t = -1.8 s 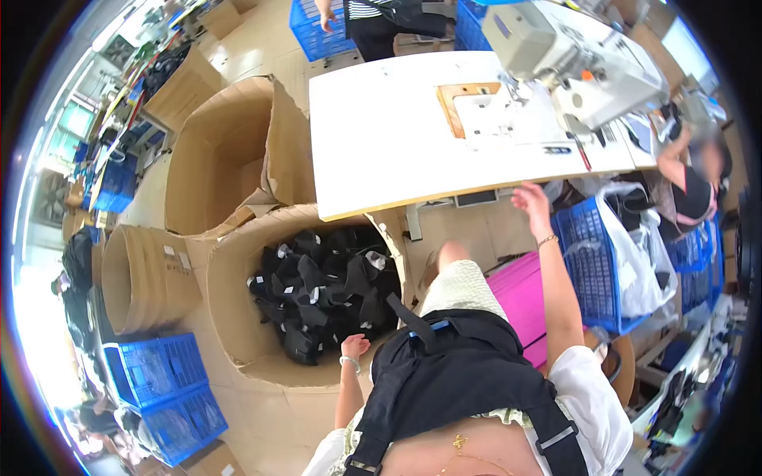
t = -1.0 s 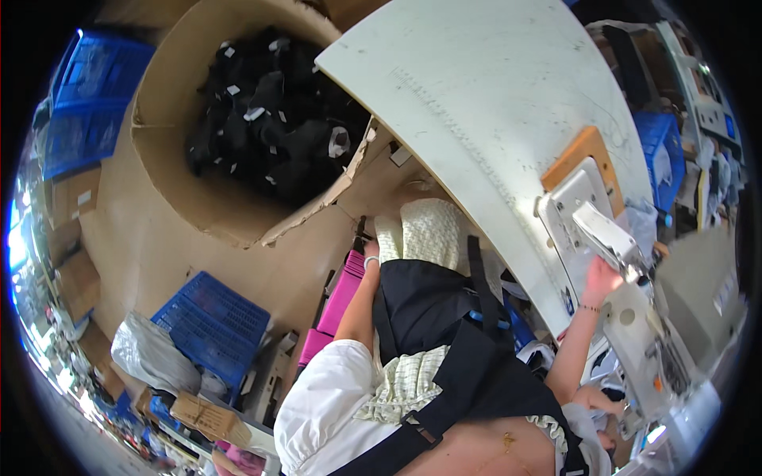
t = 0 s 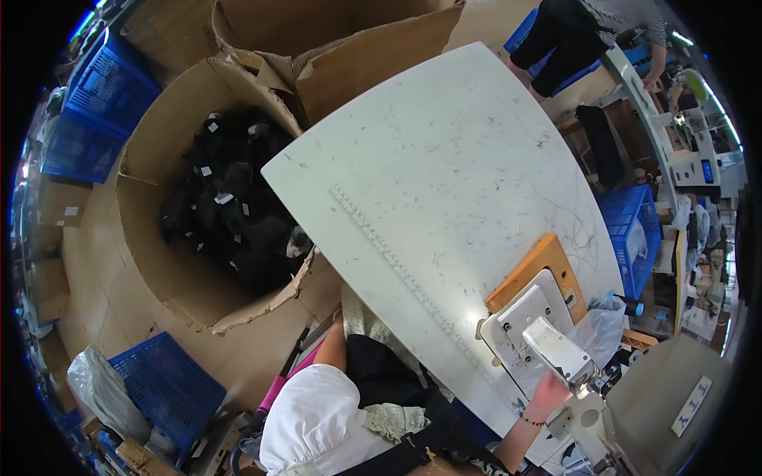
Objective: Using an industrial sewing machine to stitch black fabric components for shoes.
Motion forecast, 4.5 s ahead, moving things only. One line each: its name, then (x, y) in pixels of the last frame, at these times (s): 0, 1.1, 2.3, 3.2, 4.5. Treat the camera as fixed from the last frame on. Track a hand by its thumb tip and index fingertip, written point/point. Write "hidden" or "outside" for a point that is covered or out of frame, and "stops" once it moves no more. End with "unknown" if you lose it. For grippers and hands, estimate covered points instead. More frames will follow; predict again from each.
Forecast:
large empty cardboard box: (333, 50) (350, 12) (351, 20) stops
chair with pink seat: (292, 375) hidden hidden (256, 393) hidden
left hand: (350, 330)/(344, 333) (324, 77)/(319, 72) (392, 321)/(400, 306) (429, 340)/(432, 335) (188, 241)/(176, 241)
right hand: (575, 376)/(576, 356) (573, 390)/(580, 366) (595, 347)/(597, 328) (599, 353)/(602, 327) (598, 359)/(601, 342)

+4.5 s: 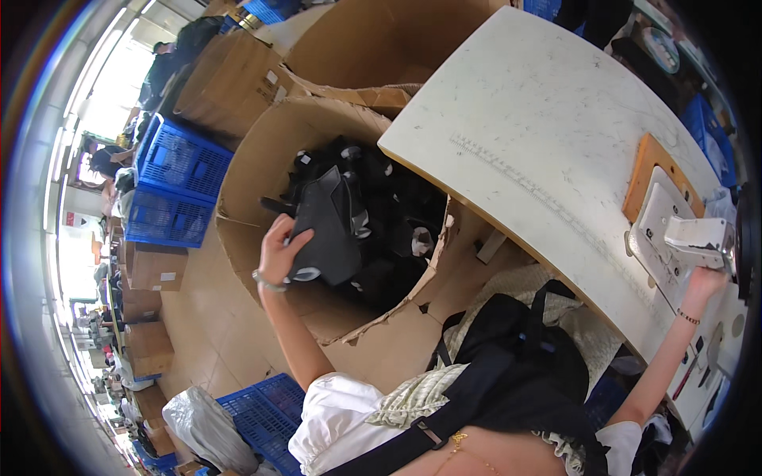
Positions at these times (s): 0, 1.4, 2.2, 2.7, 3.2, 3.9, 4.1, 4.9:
black shoe upper: (326, 228) (635, 385) (667, 135) (653, 117) (669, 134) (691, 201) (697, 209) (705, 221)
left hand: (310, 235)/(296, 238) (638, 358)/(653, 333) (664, 186)/(689, 148) (625, 107)/(642, 86) (637, 118)/(671, 117) (700, 175)/(711, 171) (697, 179)/(698, 177) (696, 192)/(712, 195)
right hand: (729, 258)/(725, 241) (655, 401)/(658, 364) (679, 158)/(671, 154) (657, 161)/(685, 148) (679, 166)/(701, 151) (721, 214)/(733, 199) unknown

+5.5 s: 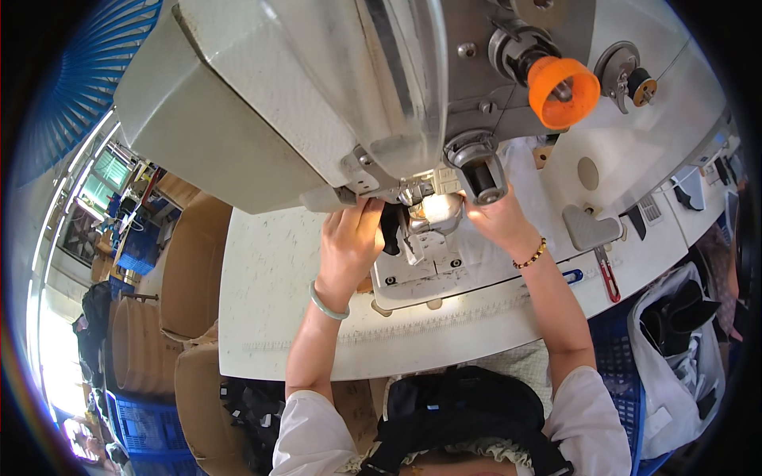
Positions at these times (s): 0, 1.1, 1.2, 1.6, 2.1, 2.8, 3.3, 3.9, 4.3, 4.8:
black shoe upper: (392, 226) (420, 219) (420, 223) (424, 229) (422, 230) (419, 231) stops
left hand: (364, 220)/(377, 196) (380, 230)/(393, 210) (383, 235)/(394, 214) (390, 241)/(396, 223) (385, 236)/(398, 219) (383, 237)/(396, 225) (382, 237)/(395, 226) (385, 234)/(396, 219) (384, 234)/(402, 223) (377, 234)/(399, 225)
right hand: (462, 198)/(447, 182) (474, 218)/(453, 208) (476, 222)/(456, 215) (478, 227)/(458, 221) (475, 229)/(454, 219) (471, 228)/(454, 218) (472, 233)/(454, 221) (474, 226)/(455, 218) (477, 224)/(455, 216) (479, 215)/(453, 211)

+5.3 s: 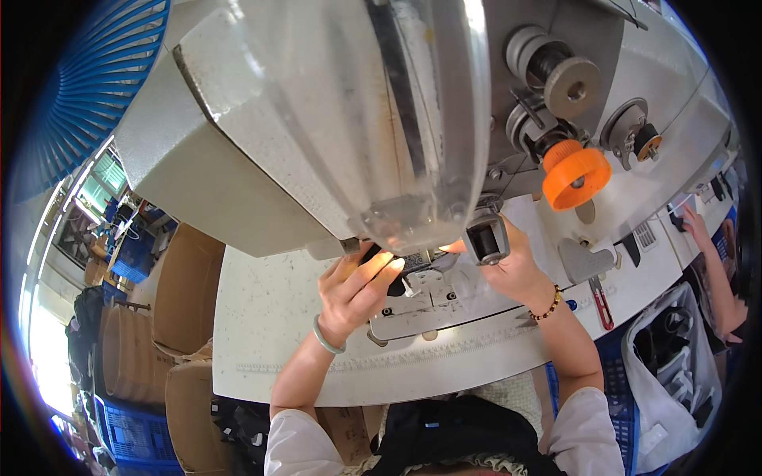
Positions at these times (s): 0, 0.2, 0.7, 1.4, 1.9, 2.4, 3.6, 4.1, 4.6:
black shoe upper: (407, 267) (403, 263) (396, 268) (393, 267) (386, 256) (380, 246) (427, 258) (428, 267) (430, 269)
left hand: (383, 264)/(393, 262) (382, 260)/(397, 256) (376, 249)/(382, 250) (372, 249)/(377, 251) (376, 217)/(376, 208) (354, 223)/(357, 218) (392, 267)/(401, 261) (398, 274)/(402, 270) (397, 275)/(406, 273)
right hand: (473, 250)/(451, 248) (472, 246)/(451, 245) (474, 235)/(454, 226) (467, 241)/(444, 226) (427, 203)/(431, 169) (440, 191)/(439, 174) (475, 234)/(460, 222) (478, 248)/(463, 235) (477, 250)/(465, 238)

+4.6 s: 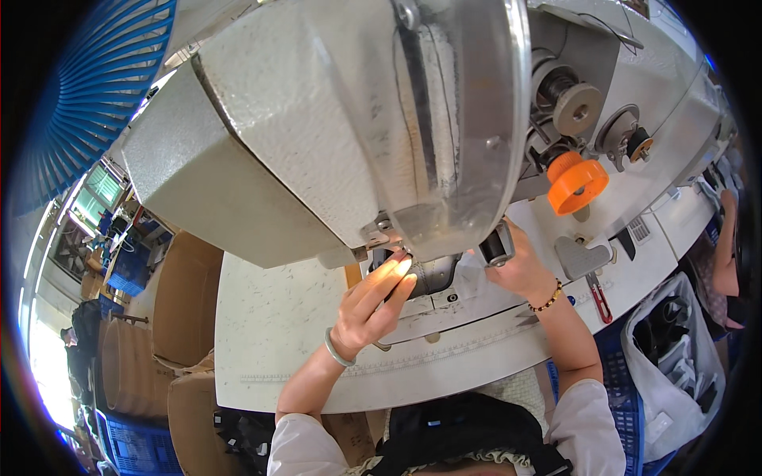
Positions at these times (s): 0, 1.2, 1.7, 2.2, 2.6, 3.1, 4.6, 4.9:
black shoe upper: (431, 273) (430, 270) (427, 266) (426, 269) (427, 267) (425, 271) (401, 264) (400, 266)
left hand: (399, 280)/(408, 277) (399, 282)/(410, 275) (395, 280)/(407, 271) (395, 282)/(407, 271) (394, 279)/(404, 268) (394, 281)/(398, 274) (389, 257)/(388, 252) (386, 258)/(387, 254)
right hand: (476, 252)/(465, 240) (475, 249)/(465, 240) (467, 256)/(456, 249) (467, 258)/(456, 246) (467, 256)/(454, 246) (456, 259)/(452, 246) (464, 243)/(453, 237) (463, 242)/(452, 238)

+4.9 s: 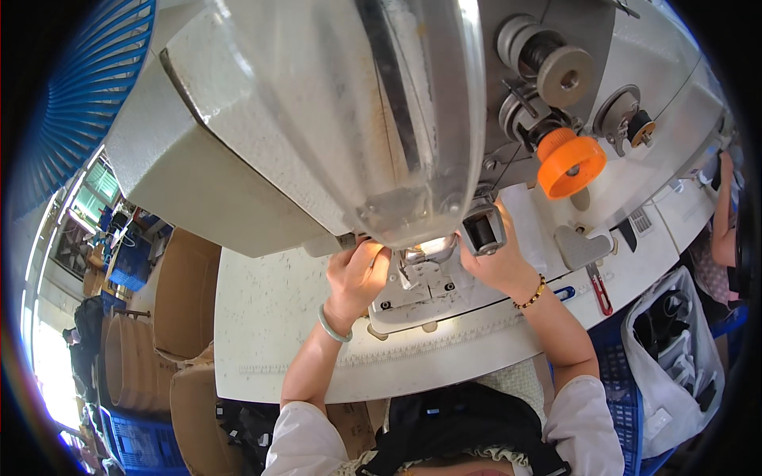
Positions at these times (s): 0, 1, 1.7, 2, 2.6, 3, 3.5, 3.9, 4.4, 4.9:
black shoe upper: (395, 255) (283, 260) (405, 378) (407, 380) (407, 380) (396, 392) (398, 375) (394, 375) (385, 369) (205, 308)
blue thread snips: (562, 293) hidden (444, 338) (407, 331) (403, 320) (366, 349) (367, 344) (355, 346) (375, 324) (554, 298)
left hand: (381, 246)/(382, 242) (230, 244)/(225, 234) (368, 319)/(345, 332) (376, 317)/(362, 330) (378, 317)/(368, 327) (361, 331)/(363, 304) (357, 349)/(360, 336) (354, 354)/(359, 339) (339, 342)/(346, 331) (189, 355)/(206, 341)
right hand: (459, 230)/(448, 226) (523, 305)/(518, 283) (470, 327)/(452, 301) (438, 328)/(414, 305) (438, 321)/(423, 300) (403, 357)/(389, 332) (393, 351)/(388, 322) (388, 349)/(377, 327) (396, 329)/(391, 296) (555, 286)/(561, 263)

